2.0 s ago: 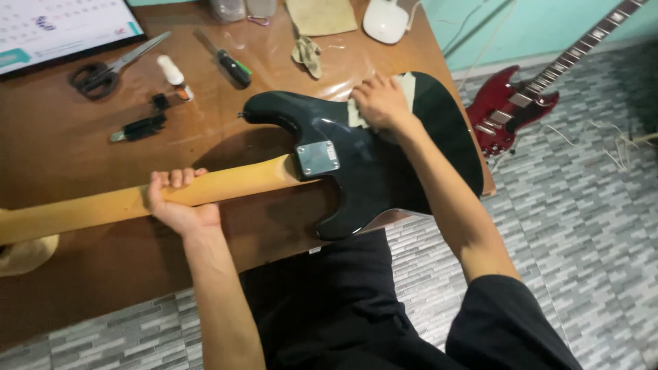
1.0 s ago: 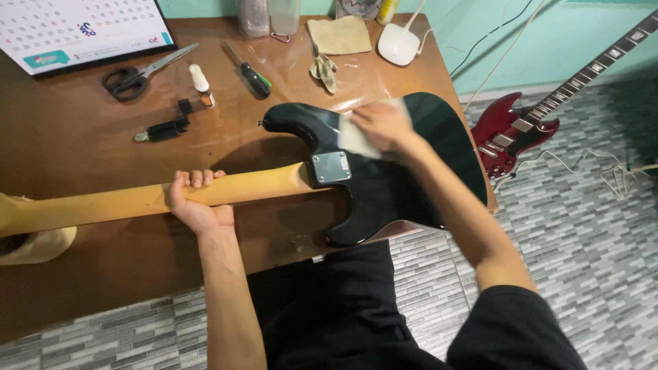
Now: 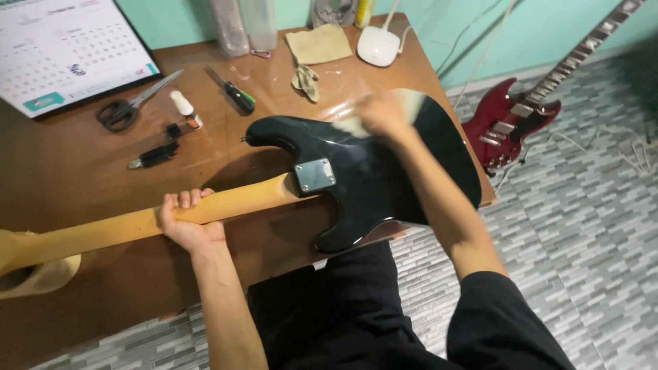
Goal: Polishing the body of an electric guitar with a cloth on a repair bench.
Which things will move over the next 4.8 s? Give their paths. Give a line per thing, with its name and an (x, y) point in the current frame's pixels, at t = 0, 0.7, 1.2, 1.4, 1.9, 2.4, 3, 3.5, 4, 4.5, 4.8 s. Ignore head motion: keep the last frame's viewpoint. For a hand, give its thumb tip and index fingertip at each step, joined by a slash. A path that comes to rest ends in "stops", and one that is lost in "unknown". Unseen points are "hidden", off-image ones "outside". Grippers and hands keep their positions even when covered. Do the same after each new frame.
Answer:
pale polishing cloth: (382, 114) (349, 126) (383, 110) (358, 148) (390, 154) (341, 150) (360, 149) (295, 148) (271, 158) (273, 158) (321, 148)
right hand: (352, 113)/(355, 106) (319, 116)/(322, 114) (354, 119)/(354, 111) (326, 148)/(322, 122) (394, 132)/(395, 117) (330, 148)/(321, 126) (344, 144)/(343, 123) (291, 141)/(291, 116) (248, 160)/(243, 119) (254, 152)/(253, 113) (307, 137)/(310, 114)

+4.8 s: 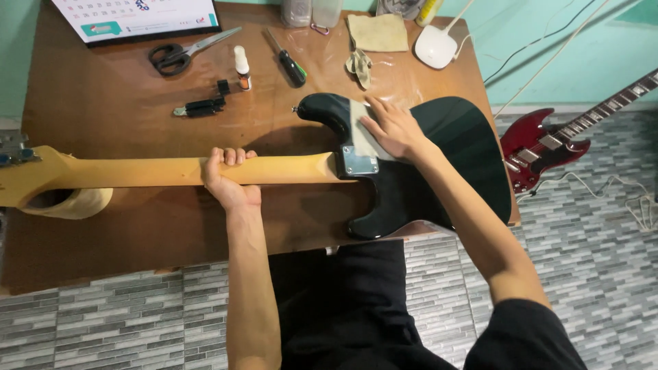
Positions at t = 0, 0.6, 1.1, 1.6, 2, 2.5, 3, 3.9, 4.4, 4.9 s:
pale polishing cloth: (370, 132) (399, 145) (348, 133) (299, 125) (328, 120) (350, 134) (324, 127) (378, 213) (481, 216) (429, 216)
right hand: (361, 117)/(365, 95) (381, 142)/(390, 117) (323, 135)/(327, 92) (279, 108)/(294, 106) (310, 139)/(312, 79) (325, 144)/(341, 103) (309, 119)/(313, 93) (344, 227)/(348, 223) (467, 209)/(490, 189) (397, 241)/(416, 184)

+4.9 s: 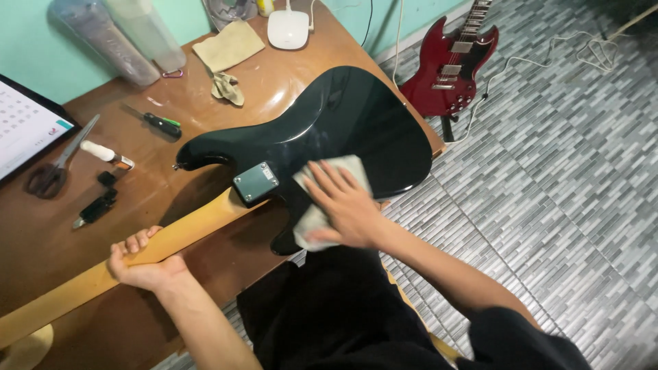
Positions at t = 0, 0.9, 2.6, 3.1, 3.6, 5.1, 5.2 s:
black electric guitar with white pickguard: (256, 182) (256, 184) (184, 251) (209, 222) (269, 174) (286, 155) (285, 159)
pale polishing cloth: (329, 201) (413, 163) hidden hidden (386, 60) (417, 79) (415, 83)
left hand: (118, 246)/(130, 258) (106, 279)/(134, 246) outside (29, 248)/(20, 223) (85, 248)/(96, 241) (156, 216)/(169, 224) (159, 217)/(171, 224)
right hand: (307, 241)/(304, 178) (412, 176)/(409, 158) unknown

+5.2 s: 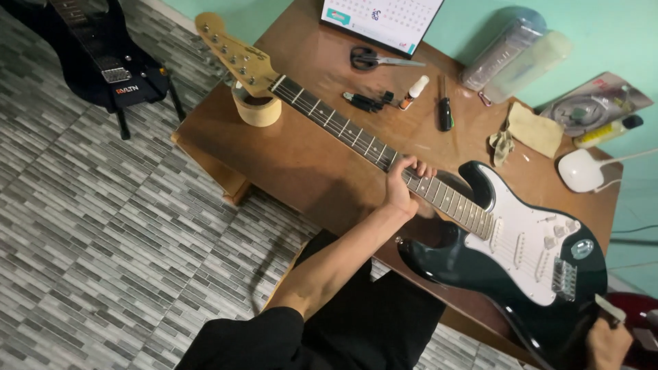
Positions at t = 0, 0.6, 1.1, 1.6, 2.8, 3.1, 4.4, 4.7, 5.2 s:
black electric guitar with white pickguard: (479, 224) (474, 222) (458, 226) (471, 221) stops
pale polishing cloth: (610, 310) (607, 307) (594, 315) (540, 327) (547, 312) (566, 275) (587, 235) (606, 232) (574, 224)
left hand: (415, 159)/(411, 171) (408, 161)/(407, 171) (399, 169)/(403, 177) (401, 154)/(406, 164) (410, 163)/(410, 168) (408, 164)/(407, 167) (403, 173)/(401, 167) stops
right hand: (610, 306)/(600, 319) (605, 312)/(593, 316) (595, 329)/(590, 321) (503, 317)/(556, 323) (532, 329)/(553, 327) (554, 286)/(563, 282) (589, 246)/(592, 236) (600, 235)/(607, 234) (579, 232)/(575, 225)

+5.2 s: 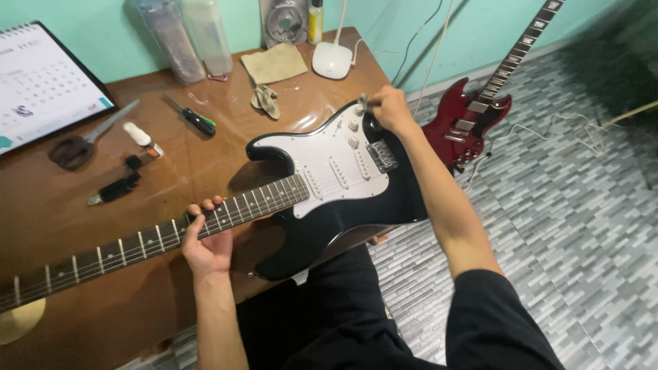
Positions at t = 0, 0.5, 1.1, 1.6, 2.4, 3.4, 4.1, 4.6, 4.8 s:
pale polishing cloth: (364, 103) (366, 108) (379, 105) (387, 97) (360, 188) (359, 181) (371, 188) (335, 188) (358, 190)
right hand: (372, 105)/(365, 103) (374, 117)/(366, 116) (380, 117)/(377, 109) (387, 111)/(383, 108) (352, 202)/(352, 188) (366, 191)/(358, 189) (376, 202)/(376, 202) (345, 205)/(342, 196) (364, 201)/(363, 194)

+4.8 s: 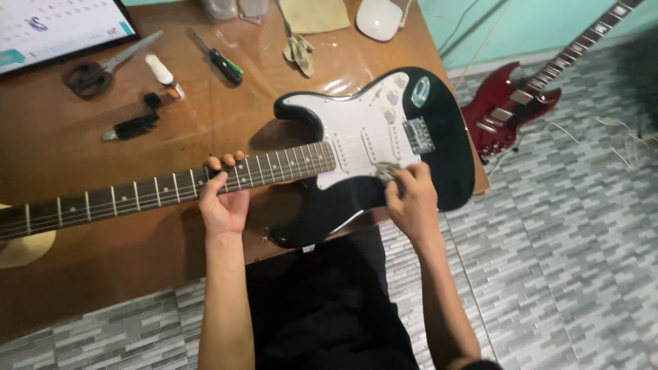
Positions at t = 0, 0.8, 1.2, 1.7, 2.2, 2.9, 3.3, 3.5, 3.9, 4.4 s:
pale polishing cloth: (388, 172) (321, 127) (290, 107) (339, 118) (343, 129) (325, 113) (325, 118) (328, 127) (324, 118) (339, 102)
right hand: (391, 184)/(392, 177) (344, 121)/(340, 128) (289, 105)/(282, 102) (340, 119)/(334, 116) (344, 133)/(339, 129) (326, 120)/(325, 122) (328, 124)/(327, 127) (326, 129)/(325, 130) (318, 122)/(322, 123) (340, 102)/(343, 95)

